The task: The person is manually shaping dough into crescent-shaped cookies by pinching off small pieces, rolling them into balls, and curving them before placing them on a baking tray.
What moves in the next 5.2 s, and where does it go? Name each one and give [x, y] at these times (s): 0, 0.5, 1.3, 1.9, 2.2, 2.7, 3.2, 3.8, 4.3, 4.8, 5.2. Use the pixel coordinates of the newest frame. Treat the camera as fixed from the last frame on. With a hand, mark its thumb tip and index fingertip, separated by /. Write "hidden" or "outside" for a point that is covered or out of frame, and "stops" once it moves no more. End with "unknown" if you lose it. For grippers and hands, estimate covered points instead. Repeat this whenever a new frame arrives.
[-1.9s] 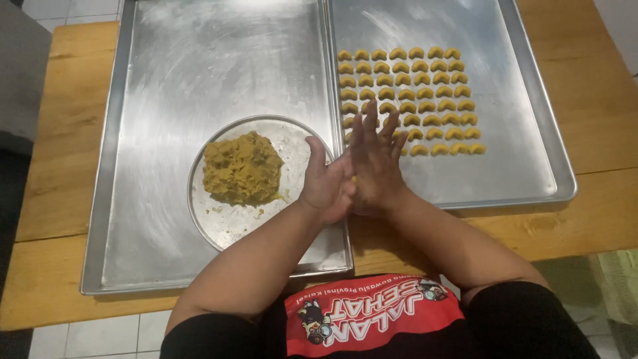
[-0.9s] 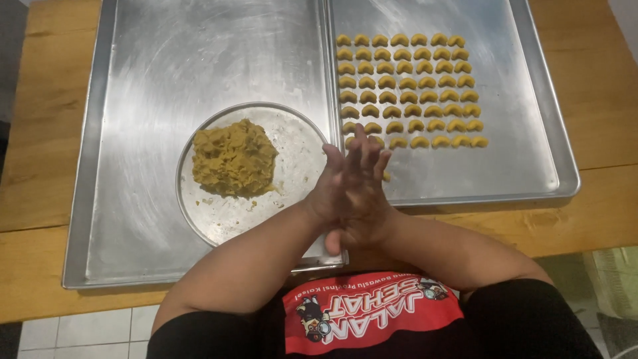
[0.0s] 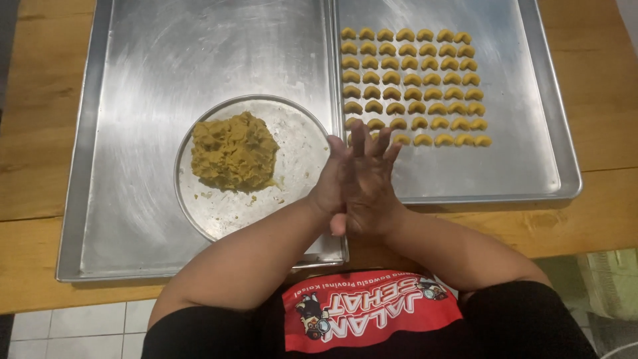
small yellow dough piece: hidden [357, 179] [359, 179] [360, 179] hidden hidden hidden [349, 180] [354, 172] [372, 177] [384, 174]
left hand: [326, 137]/[394, 136] [302, 131]/[376, 124] [323, 142]/[369, 111] [318, 149]/[360, 113] [328, 140]/[369, 110] [330, 141]/[373, 113] [324, 144]/[374, 116] [317, 134]/[378, 124] [297, 134]/[361, 122] [357, 141]/[377, 123] [374, 162]/[374, 134]
right hand: [334, 239]/[343, 139] [374, 184]/[379, 96] [339, 235]/[346, 147] [370, 173]/[400, 93] [333, 240]/[351, 148] [331, 235]/[351, 143] [333, 227]/[353, 136] [337, 193]/[366, 113] [361, 188]/[366, 165] [374, 186]/[375, 169] [385, 177]/[386, 166]

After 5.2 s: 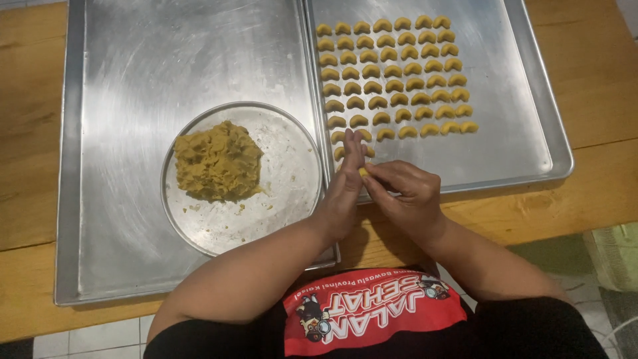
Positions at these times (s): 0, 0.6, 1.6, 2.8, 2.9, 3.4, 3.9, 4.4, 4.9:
small yellow dough piece: hidden hidden hidden hidden hidden hidden [260, 148] [199, 146] [208, 153]
left hand: [347, 163]/[350, 132] [336, 138]/[337, 125] [342, 141]/[351, 131] [182, 128]/[191, 110] [179, 121]/[180, 101] [176, 126]/[189, 109] [218, 120]/[245, 110] [160, 120]/[188, 101] [147, 124]/[211, 98]
right hand: [365, 176]/[365, 164] [376, 182]/[378, 174] [380, 181]/[378, 173] [292, 168]/[281, 165] [268, 164]/[256, 156] [244, 153]/[237, 152] [268, 143]/[257, 137] [250, 134]/[252, 129] [255, 164]/[257, 165]

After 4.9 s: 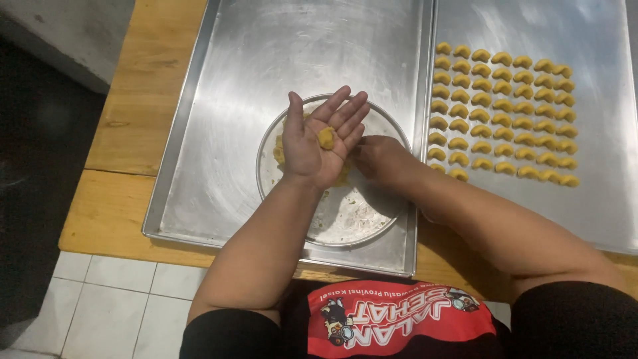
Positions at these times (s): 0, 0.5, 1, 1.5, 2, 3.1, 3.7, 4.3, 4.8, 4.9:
small yellow dough piece: [326, 138] [363, 156] [351, 159] [322, 141] [325, 144] [390, 187] hidden hidden [451, 191] [460, 187]
left hand: [285, 95]/[346, 87] [340, 115]/[385, 112] [313, 111]/[371, 105] [276, 97]/[338, 77] [288, 96]/[345, 80] [356, 132]/[416, 121] [453, 138]/[510, 129] [396, 143]/[457, 134] [428, 139]/[481, 127] [433, 136]/[493, 134]
right hand: [350, 159]/[350, 160] [365, 158]/[368, 153] [356, 159]/[351, 156] [368, 164]/[365, 155] [359, 143]/[353, 143] [399, 176]/[427, 150] [443, 194]/[488, 110] [420, 171]/[465, 110] [427, 209]/[461, 126] [464, 182]/[514, 99]

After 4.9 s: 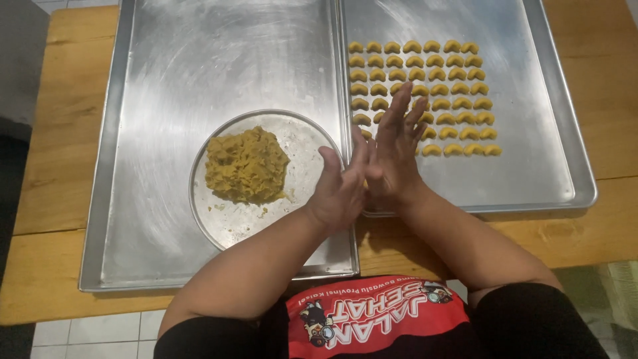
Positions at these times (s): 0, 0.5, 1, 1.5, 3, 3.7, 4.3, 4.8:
left hand: [315, 145]/[385, 128] [314, 152]/[373, 128] [329, 159]/[381, 124] [300, 144]/[372, 139] [320, 155]/[373, 124] [339, 226]/[374, 133] [309, 146]/[382, 126] [298, 143]/[362, 135]
right hand: [369, 179]/[403, 91] [360, 179]/[401, 96] [356, 194]/[389, 101] [371, 177]/[381, 99] [364, 202]/[393, 118] [340, 212]/[374, 128] [349, 190]/[383, 116] [363, 182]/[364, 169]

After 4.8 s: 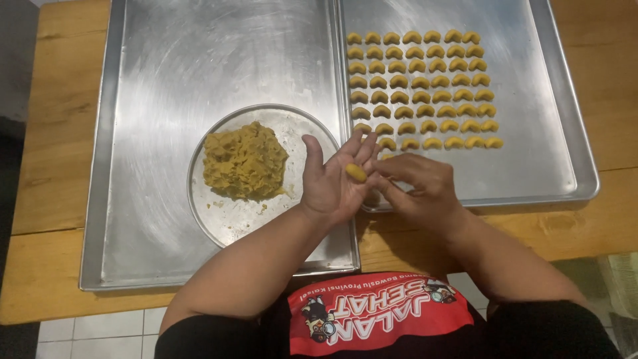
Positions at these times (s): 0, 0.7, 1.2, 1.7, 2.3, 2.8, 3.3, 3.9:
small yellow dough piece: [356, 173] [377, 186] [406, 173] [415, 161] stops
left hand: [297, 138]/[362, 128] [361, 152]/[382, 139] [360, 158]/[361, 130] [378, 165]/[374, 138] [384, 166]/[370, 139] [382, 165]/[373, 134] [229, 121]/[240, 99] [212, 111]/[231, 97]
right hand: [363, 177]/[365, 164] [383, 188]/[382, 177] [404, 181]/[407, 167] [419, 164]/[418, 153] [424, 166]/[425, 157] [420, 164]/[424, 153] [330, 181]/[321, 177] [271, 182]/[260, 175]

